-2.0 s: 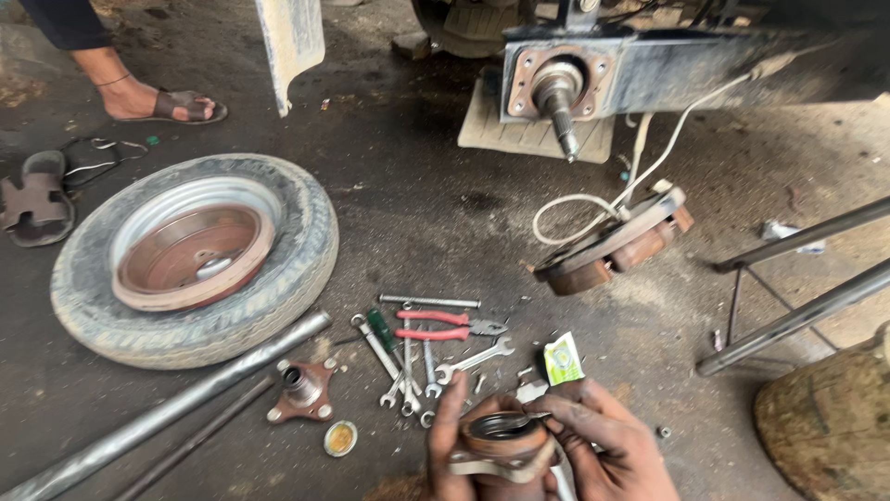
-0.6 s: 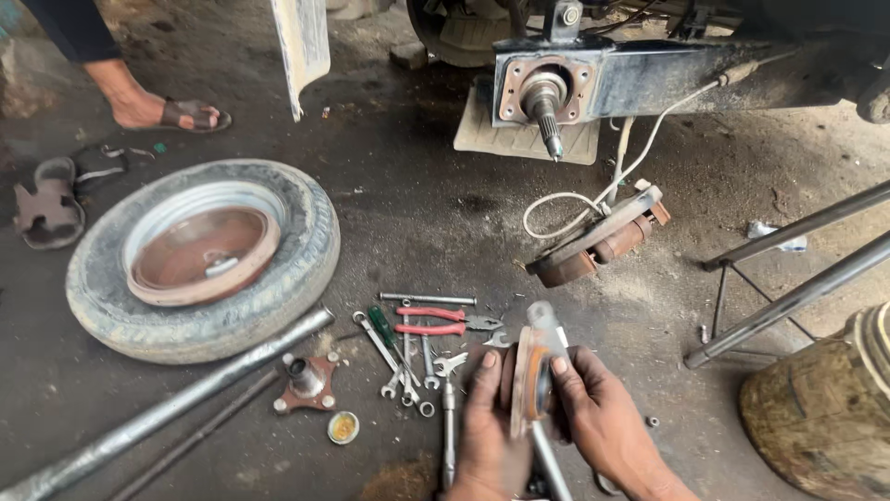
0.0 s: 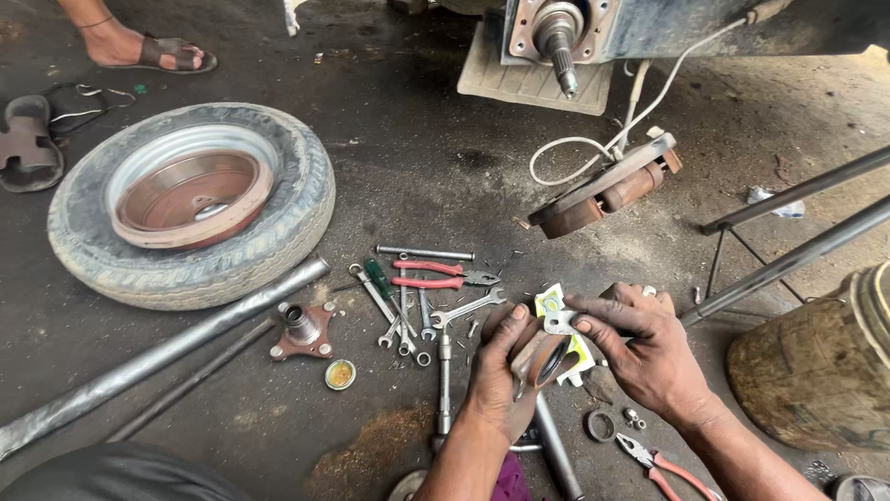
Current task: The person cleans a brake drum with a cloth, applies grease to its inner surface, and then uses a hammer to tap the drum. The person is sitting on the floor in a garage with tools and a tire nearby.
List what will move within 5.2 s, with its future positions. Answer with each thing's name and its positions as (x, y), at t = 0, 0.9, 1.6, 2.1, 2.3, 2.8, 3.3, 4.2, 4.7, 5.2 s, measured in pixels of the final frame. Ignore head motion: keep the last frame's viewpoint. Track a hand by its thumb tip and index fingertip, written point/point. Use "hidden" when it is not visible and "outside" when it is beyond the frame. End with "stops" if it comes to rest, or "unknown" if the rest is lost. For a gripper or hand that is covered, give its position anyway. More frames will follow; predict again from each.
rusty flanged metal hub (brake drum): (537, 359) (533, 354) (519, 351) (444, 306) (461, 313) (507, 336) (510, 326) (510, 328) (503, 324) (500, 312)
small metal scraper blade: (612, 335) hidden (579, 322) (573, 312) (571, 308) (566, 298) hidden hidden hidden hidden
left hand: (518, 309)/(545, 308) (511, 311)/(535, 312) (510, 310)/(521, 318) (394, 283)/(435, 268) (419, 288)/(452, 275) (485, 291)/(492, 295) (500, 289)/(486, 299) (498, 294)/(507, 293) (487, 298)/(501, 295) (485, 293)/(492, 291)
right hand: (582, 327)/(572, 300) (562, 332)/(552, 312) (563, 344)/(545, 330) (508, 428)/(499, 418) (493, 429)/(483, 413) (567, 307)/(562, 293) (564, 326)/(537, 315) (564, 328)/(541, 318) (555, 332)/(534, 323) (553, 332)/(533, 322)

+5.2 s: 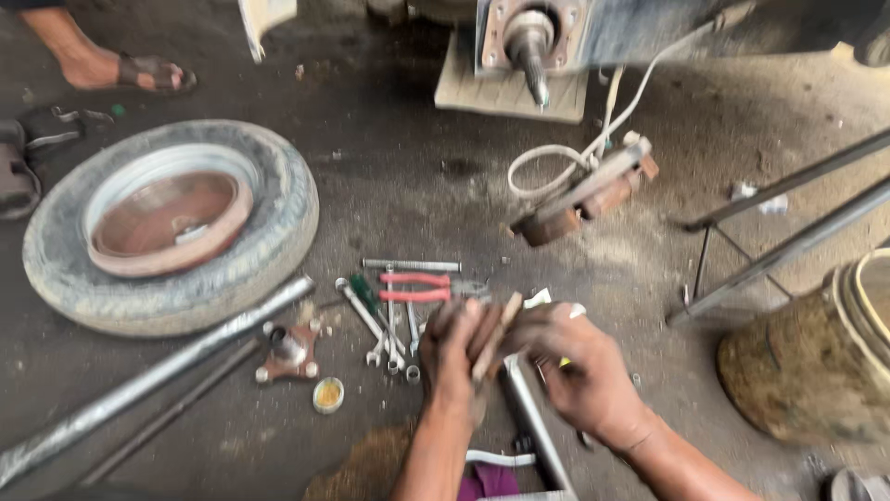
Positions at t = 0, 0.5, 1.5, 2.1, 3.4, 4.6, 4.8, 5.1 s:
rusty flanged metal hub (brake drum): (491, 335) (487, 340) (492, 352) (501, 354) (501, 353) (469, 346) (477, 344) (498, 354)
purple cloth with gold pattern: (488, 482) (488, 482) (488, 482) (488, 482) (488, 482) (507, 368) (515, 377) (535, 390)
left hand: (474, 315)/(482, 311) (464, 311)/(484, 304) (473, 324)/(484, 319) (492, 310)/(483, 314) (481, 313)/(481, 303) (446, 315)/(442, 303) (461, 318)/(451, 310) (475, 324)/(464, 311)
right hand: (547, 355)/(525, 346) (537, 355)/(530, 341) (535, 351)/(530, 335) (554, 353)/(525, 337) (558, 354)/(531, 346) (491, 368)/(498, 326) (517, 346)/(522, 309) (570, 299)/(526, 314)

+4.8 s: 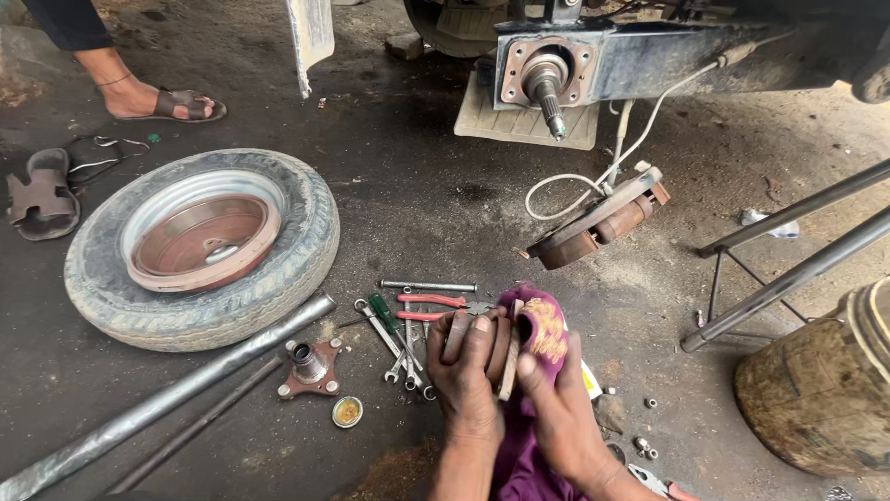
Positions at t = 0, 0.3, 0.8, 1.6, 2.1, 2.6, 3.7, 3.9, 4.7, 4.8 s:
rusty flanged metal hub (brake drum): (498, 351) (518, 359) (469, 358) (528, 368) (532, 368) (535, 368) (475, 336) (472, 341) (480, 346) (494, 353)
purple cloth with gold pattern: (534, 383) (552, 397) (523, 367) (557, 390) (513, 348) (554, 432) (540, 458) (536, 461) (547, 471) (549, 473)
left hand: (483, 325)/(473, 318) (497, 330)/(486, 319) (451, 310)/(445, 316) (518, 337)/(494, 327) (480, 333)/(491, 331) (537, 343)/(506, 322) (443, 311)/(471, 302) (437, 317)/(458, 294) (448, 320)/(482, 311) (460, 326)/(483, 316)
right hand: (536, 352)/(540, 319) (586, 310)/(544, 325) (512, 442)/(511, 385) (561, 334)/(539, 335) (523, 393)/(546, 335) (552, 352)/(545, 333) (489, 449)/(498, 403) (486, 484)/(501, 428) (519, 405)/(542, 383) (579, 360)/(592, 350)

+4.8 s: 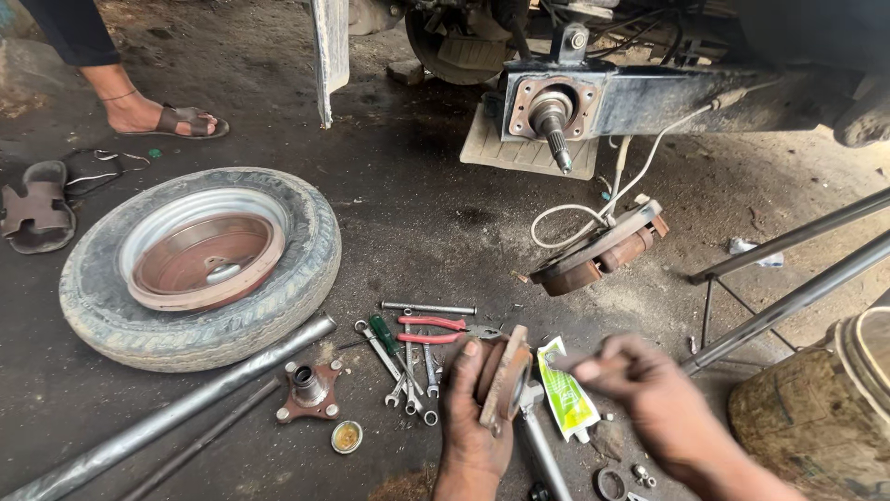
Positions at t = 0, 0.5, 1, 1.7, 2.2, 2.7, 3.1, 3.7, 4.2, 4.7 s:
rusty flanged metal hub (brake drum): (502, 377) (537, 387) (538, 392) (539, 384) (532, 384) (530, 381) (533, 383) (529, 376) (528, 382) (529, 371)
left hand: (468, 350)/(489, 339) (524, 344)/(528, 349) (523, 339)/(523, 342) (526, 343)/(522, 347) (517, 344)/(520, 348) (512, 349)/(511, 344) (517, 341)/(518, 338) (512, 346)/(514, 342) (506, 345)/(511, 338) (504, 346)/(512, 342)
right hand: (583, 383)/(594, 373) (579, 384)/(576, 368) (581, 385)/(569, 368) (591, 375)/(577, 365) (589, 386)/(563, 372) (582, 385)/(562, 376) (587, 380)/(563, 363) (582, 381)/(564, 365) (578, 377)/(557, 357) (574, 367)/(576, 345)

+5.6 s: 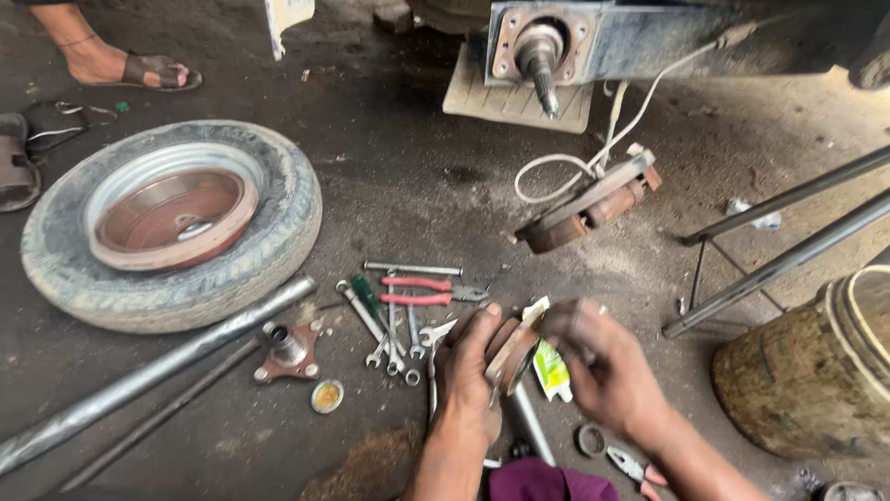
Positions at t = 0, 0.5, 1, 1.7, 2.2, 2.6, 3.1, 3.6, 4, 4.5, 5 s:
rusty flanged metal hub (brake drum): (510, 354) (512, 350) (517, 338) (512, 336) (517, 330) (512, 346) (524, 331) (511, 339) (518, 347) stops
left hand: (491, 304)/(502, 307) (492, 303)/(506, 305) (494, 301)/(506, 299) (490, 307)/(499, 303) (499, 302)/(505, 298) (484, 301)/(503, 296) (493, 303)/(509, 308) (505, 310)/(487, 291) (499, 309)/(484, 291) (493, 309)/(488, 299) (496, 314)/(495, 301)
right hand: (553, 345)/(537, 333) (555, 343)/(540, 330) (561, 330)/(553, 321) (540, 355)/(528, 347) (553, 339)/(551, 328) (553, 339)/(548, 327) (565, 327)/(561, 311) (539, 365)/(523, 357) (552, 346)/(541, 327) stops

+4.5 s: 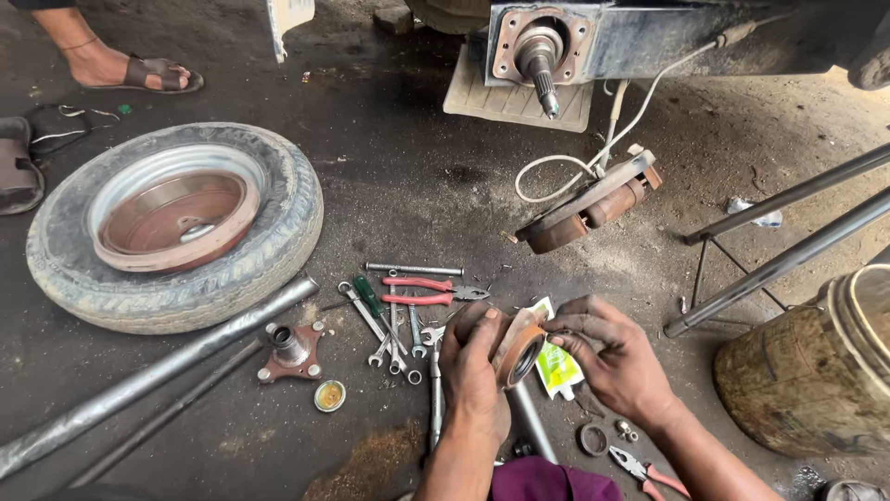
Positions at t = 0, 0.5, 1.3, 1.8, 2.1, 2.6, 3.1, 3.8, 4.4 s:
rusty flanged metal hub (brake drum): (516, 348) (518, 349) (514, 347) (516, 342) (508, 346) (511, 361) (505, 348) (507, 357) (490, 349)
small metal scraper blade: (548, 333) (548, 335) (546, 337) (551, 333) (533, 347) hidden hidden (521, 369) (546, 377)
left hand: (490, 311)/(485, 300) (493, 315)/(492, 302) (486, 314)/(486, 304) (495, 315)/(494, 302) (505, 321)/(513, 319) (493, 317)/(518, 329) (502, 310)/(480, 300) (501, 312)/(475, 301) (475, 302)/(462, 305)
right hand: (546, 346)/(536, 330) (551, 347)/(542, 331) (545, 346)/(538, 331) (548, 343)/(543, 328) (541, 356)/(537, 339) (544, 364)/(535, 353) (543, 370)/(533, 355) (536, 373)/(527, 359) (543, 387)/(539, 377)

